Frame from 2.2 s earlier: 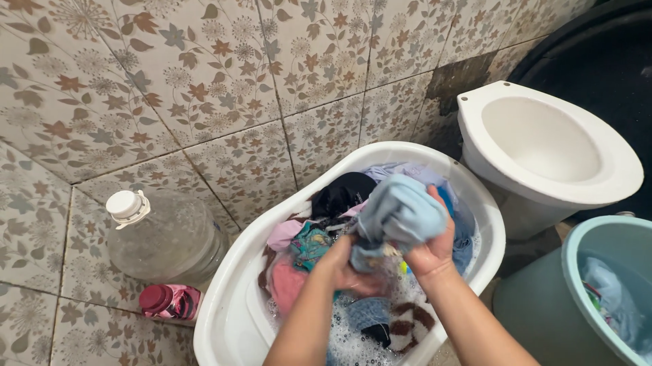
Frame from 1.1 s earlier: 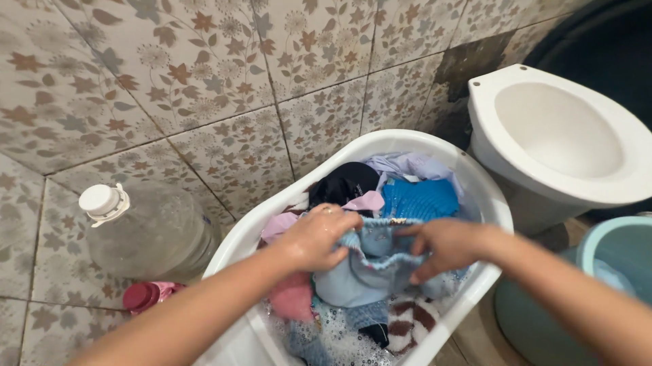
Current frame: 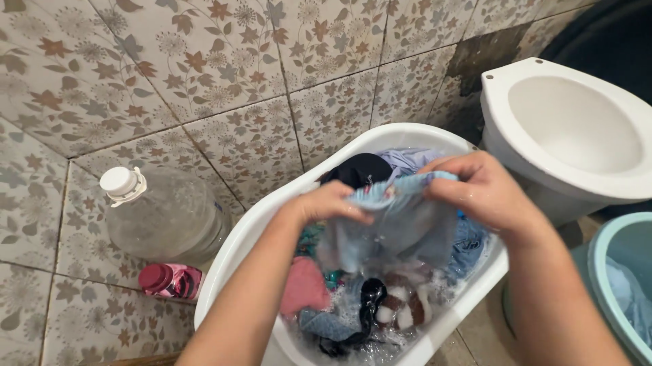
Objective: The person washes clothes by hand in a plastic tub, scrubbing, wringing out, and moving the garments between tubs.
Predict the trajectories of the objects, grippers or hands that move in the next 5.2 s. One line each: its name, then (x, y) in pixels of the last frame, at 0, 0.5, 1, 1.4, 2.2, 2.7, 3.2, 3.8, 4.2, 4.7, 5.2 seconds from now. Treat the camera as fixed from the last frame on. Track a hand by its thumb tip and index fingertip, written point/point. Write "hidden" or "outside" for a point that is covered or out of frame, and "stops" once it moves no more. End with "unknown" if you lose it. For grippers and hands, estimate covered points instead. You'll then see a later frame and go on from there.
light blue shorts: (392, 222) (367, 253) (390, 230) (438, 208) (409, 231) outside (646, 295) stops
lavender garment: (410, 161) (410, 161) (410, 161) (410, 161) (410, 161) (410, 161) (410, 161) (399, 174) (401, 184) (451, 97) (365, 227)
left hand: (363, 225)/(365, 216) (365, 287)/(366, 247) (389, 261)/(359, 218) (428, 213)/(423, 174) (407, 209)/(430, 217) outside (386, 197)/(380, 167) (341, 253)/(333, 223) (351, 218)/(346, 205) (363, 67)/(379, 60) (321, 204)/(310, 207)
right hand: (424, 194)/(418, 195) (375, 285)/(377, 276) (415, 194)/(413, 198) (447, 170)/(425, 182) (406, 214)/(414, 211) outside (552, 242)/(542, 227) (417, 198)/(420, 180) (413, 187)/(421, 188) (558, 32)/(568, 2) (425, 221)/(425, 212)

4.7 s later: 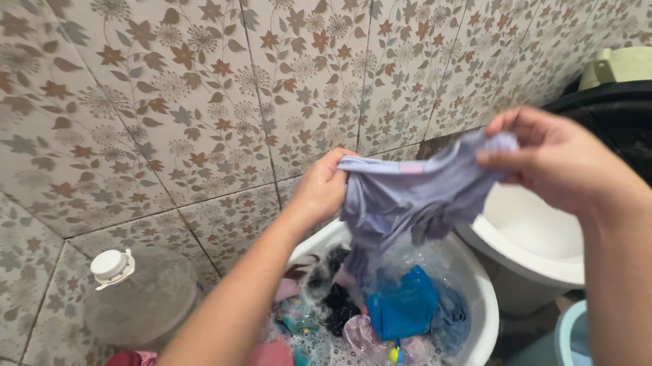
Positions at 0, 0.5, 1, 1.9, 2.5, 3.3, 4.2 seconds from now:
lavender garment: (413, 198) (347, 305) (332, 310) (387, 275) (362, 284) (361, 323) outside
blue shirt with pink sleeves: (287, 290) (287, 290) (287, 290) (287, 290) (287, 290) (287, 290) (306, 295)
left hand: (345, 169)/(358, 164) (308, 282)/(297, 285) outside/(323, 340) (378, 267)/(370, 242) (337, 270)/(352, 250) (368, 293)/(386, 302) (295, 297)/(291, 284)
right hand: (480, 161)/(484, 142) (403, 301)/(404, 292) outside/(335, 356) (404, 252)/(379, 251) (412, 247)/(368, 259) (353, 352)/(368, 333) (626, 339)/(635, 343)

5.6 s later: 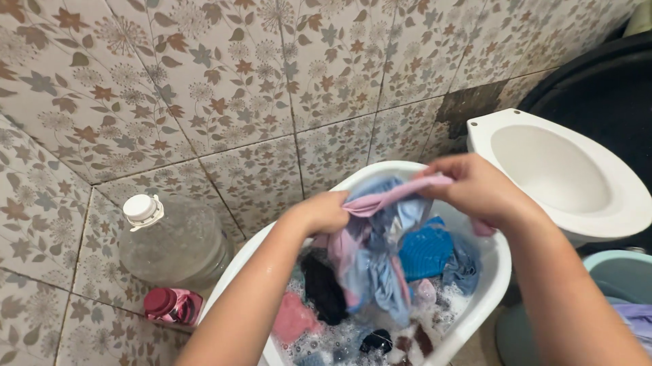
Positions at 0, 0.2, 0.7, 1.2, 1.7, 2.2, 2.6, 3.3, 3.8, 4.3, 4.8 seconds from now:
blue shirt with pink sleeves: (375, 244) (362, 266) (344, 269) (369, 188) (381, 246) (408, 204) (413, 188) (382, 251) (390, 241) (383, 237) (374, 229)
left hand: (348, 216)/(353, 202) (342, 229)/(341, 216) (334, 295)/(328, 283) (335, 165)/(329, 168) (352, 233)/(347, 201) (394, 217)/(396, 213) (385, 212)/(372, 200) (368, 212)/(377, 209) (374, 216)/(375, 209) (367, 213)/(373, 214) (355, 210)/(349, 202)
right hand: (420, 192)/(416, 185) (415, 219)/(419, 212) (359, 323)/(358, 289) (407, 163)/(398, 173) (405, 208)/(402, 213) (430, 163)/(422, 172) (455, 174)/(450, 165) (391, 246)/(398, 229) (410, 202)/(406, 200) (431, 217)/(429, 193) (435, 193)/(428, 194)

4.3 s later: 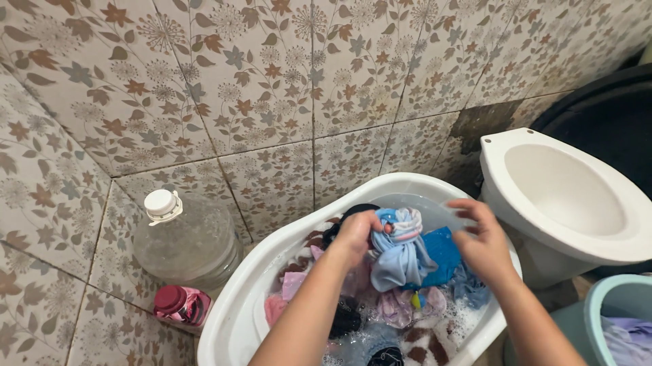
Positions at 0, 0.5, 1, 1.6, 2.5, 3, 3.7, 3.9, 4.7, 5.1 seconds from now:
blue shirt with pink sleeves: (400, 250) (394, 242) (379, 263) (391, 246) (369, 249) (366, 264) (367, 250) (367, 257) (373, 249) (407, 245)
left hand: (381, 225)/(388, 226) (370, 221)/(364, 212) (367, 228)/(372, 229) (346, 224)/(349, 226) (370, 207)/(374, 197) (378, 212)/(388, 205) (306, 213)/(316, 206) (308, 194)/(315, 188) (413, 303)/(404, 285) (403, 243)/(402, 249)
right hand: (448, 232)/(446, 208) (453, 209)/(446, 209) (426, 244)/(422, 246) (450, 236)/(447, 233) (395, 254)/(408, 246) (473, 227)/(475, 211) (515, 202)/(512, 197) (474, 244)/(474, 240) (447, 194)/(437, 197) (517, 183)/(496, 183)

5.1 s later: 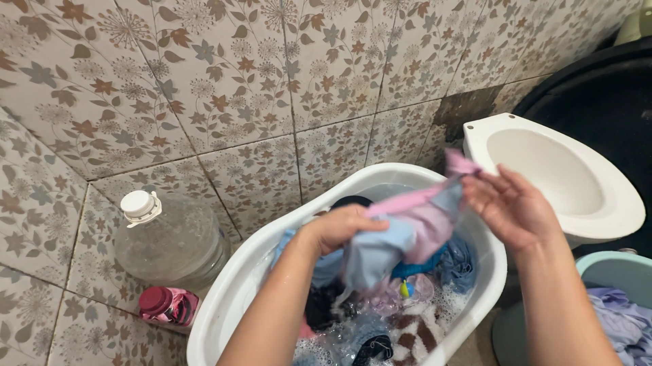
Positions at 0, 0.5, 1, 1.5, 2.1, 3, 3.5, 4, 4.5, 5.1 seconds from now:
blue shirt with pink sleeves: (392, 236) (376, 248) (399, 263) (433, 257) (422, 244) (410, 241) (407, 253) (380, 227) (350, 252) (338, 285)
left hand: (387, 234)/(387, 241) (360, 254)/(366, 230) (384, 235)/(395, 241) (454, 249)/(461, 243) (423, 252)/(423, 227) (298, 219)/(301, 226) (338, 240)/(335, 242) (392, 161)/(399, 164) (350, 285)/(329, 235) (341, 315)/(333, 274)
right hand: (497, 169)/(477, 171) (418, 207)/(403, 203) (443, 207)/(449, 201) (362, 242)/(348, 241) (415, 220)/(420, 215) (555, 164)/(557, 135) (487, 195)/(494, 151) (412, 253)/(417, 208) (362, 240)/(370, 226) (346, 274)/(348, 271)

